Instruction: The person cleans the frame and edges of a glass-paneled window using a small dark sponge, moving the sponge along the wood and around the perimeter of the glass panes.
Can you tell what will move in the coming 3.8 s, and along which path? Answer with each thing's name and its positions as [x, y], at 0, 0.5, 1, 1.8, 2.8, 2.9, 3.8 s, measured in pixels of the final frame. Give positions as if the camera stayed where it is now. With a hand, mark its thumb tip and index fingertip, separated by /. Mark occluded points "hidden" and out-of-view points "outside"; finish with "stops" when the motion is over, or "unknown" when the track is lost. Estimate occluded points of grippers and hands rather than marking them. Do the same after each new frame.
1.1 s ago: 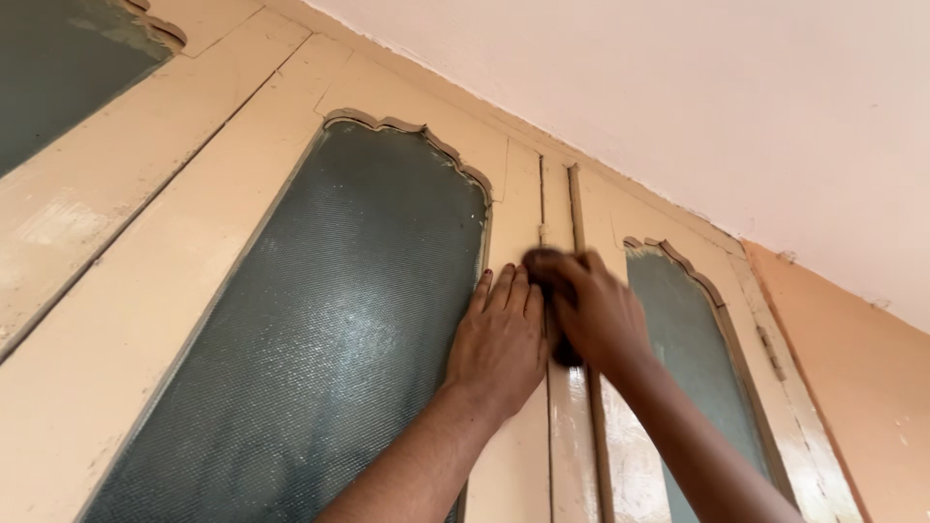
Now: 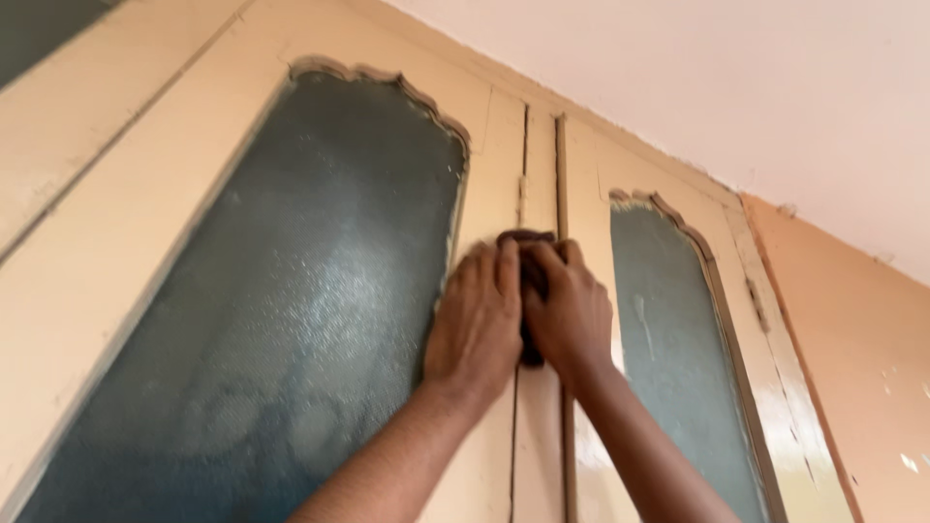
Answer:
small dark brown sponge: [527, 273] outside outside [885, 518] [666, 313] [668, 325] outside
left hand: [493, 305]/[501, 241] [463, 462]/[485, 412] outside outside outside/[675, 472] outside/[682, 473] outside
right hand: [523, 278]/[521, 248] outside outside [904, 522]/[850, 476] [670, 332]/[657, 296] [674, 342]/[662, 308] outside

